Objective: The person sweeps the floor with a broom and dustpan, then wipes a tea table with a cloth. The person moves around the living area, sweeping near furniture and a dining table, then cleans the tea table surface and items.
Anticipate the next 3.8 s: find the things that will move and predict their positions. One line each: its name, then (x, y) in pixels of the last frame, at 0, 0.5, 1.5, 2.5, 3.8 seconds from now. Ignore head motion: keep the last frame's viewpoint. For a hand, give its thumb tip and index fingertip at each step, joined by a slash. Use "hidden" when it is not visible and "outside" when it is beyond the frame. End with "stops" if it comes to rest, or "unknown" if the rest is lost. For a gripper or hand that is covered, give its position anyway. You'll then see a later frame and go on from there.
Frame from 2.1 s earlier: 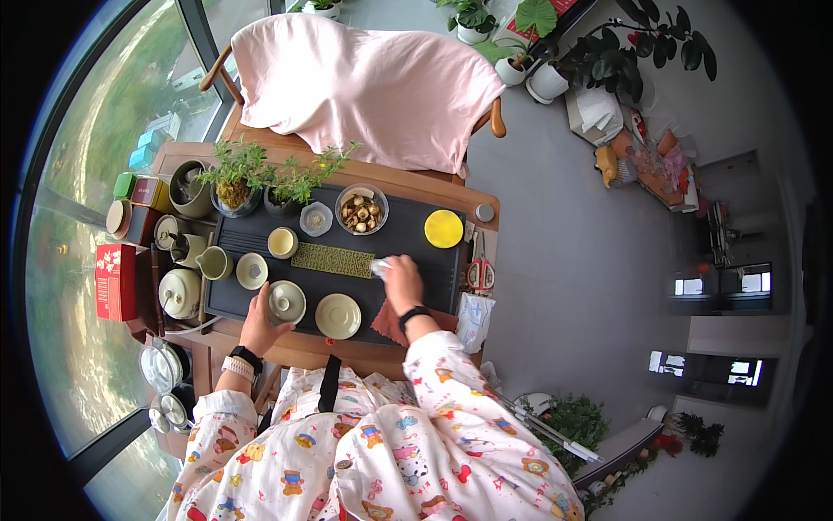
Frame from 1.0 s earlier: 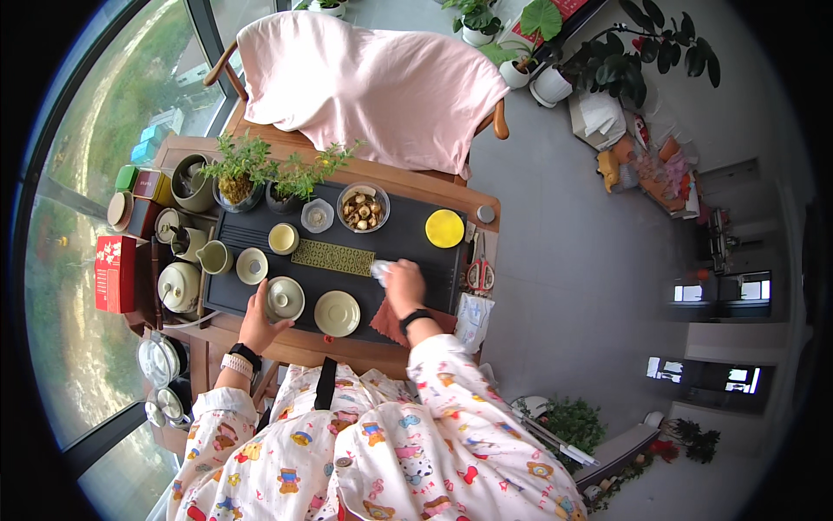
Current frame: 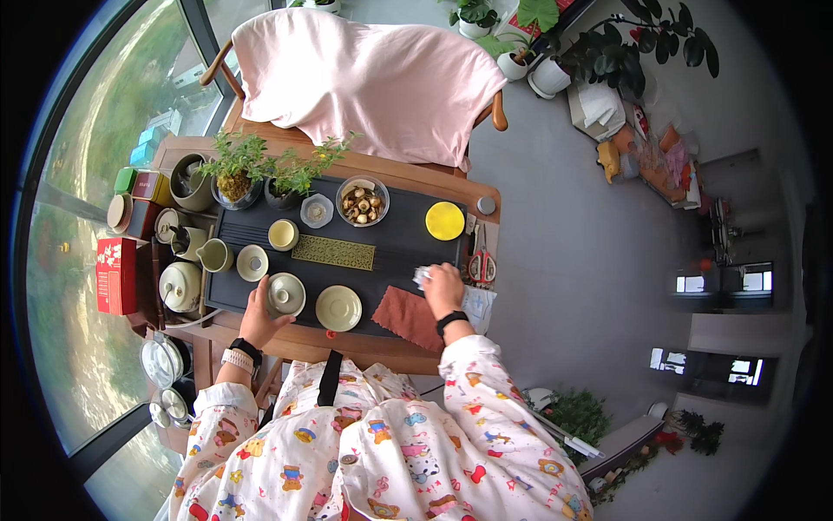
crumpled white tissue: (422, 276) (364, 266) (440, 270) (398, 248) (403, 261)
right hand: (424, 278)/(427, 274) (373, 262)/(371, 259) (445, 265)/(441, 260) (404, 246)/(407, 239) (413, 275)/(410, 268)

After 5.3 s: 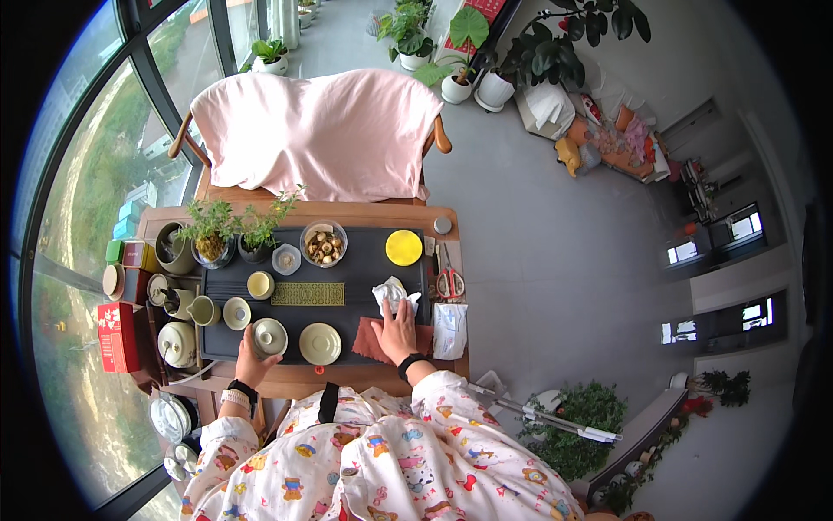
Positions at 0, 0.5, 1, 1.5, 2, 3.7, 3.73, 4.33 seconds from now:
crumpled white tissue: (393, 293) (402, 282) (372, 298) (397, 281) (415, 284) (416, 290) (417, 290) (419, 281)
right hand: (376, 321)/(390, 300) (393, 303)/(410, 281) (376, 309)/(379, 297) (388, 299)/(391, 288) (408, 296)/(411, 294) (417, 301)/(419, 299) (418, 300)/(419, 299) (425, 297)/(423, 286)

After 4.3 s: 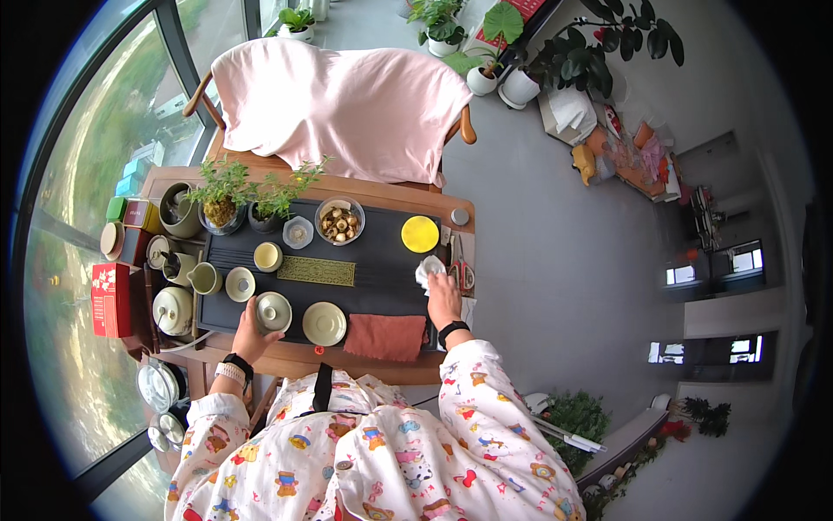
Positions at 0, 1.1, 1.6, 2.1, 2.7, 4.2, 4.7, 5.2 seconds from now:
crumpled white tissue: (429, 270) (428, 291) (430, 286) (433, 283) (427, 281) (390, 296) (412, 286) (412, 286)
round yellow coaster: (419, 233) (419, 233) (419, 233) (419, 233) (419, 233) (419, 233) (417, 234) (324, 281)
right hand: (434, 287)/(433, 276) (433, 301)/(430, 295) (435, 292)/(432, 286) (438, 281)/(438, 280) (435, 277)/(434, 277) (392, 300)/(397, 297) (402, 252)/(419, 219) (325, 299)/(334, 259)

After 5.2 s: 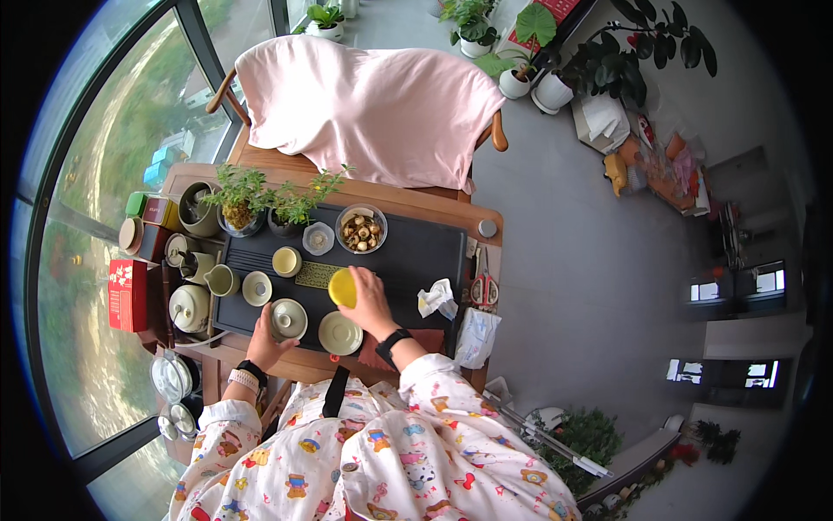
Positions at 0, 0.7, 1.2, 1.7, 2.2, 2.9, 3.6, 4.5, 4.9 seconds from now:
crumpled white tissue: (437, 298) (432, 266) (451, 260) (458, 243) (462, 237) (461, 238) (425, 234) (431, 229) (456, 236)
right hand: (344, 306)/(355, 266) (406, 283)/(420, 261) (421, 279)/(442, 257) (432, 256)/(450, 238) (433, 249)/(452, 231) (446, 255)/(456, 236) (420, 251)/(423, 228) (437, 230)/(436, 228) (460, 237)/(464, 235)

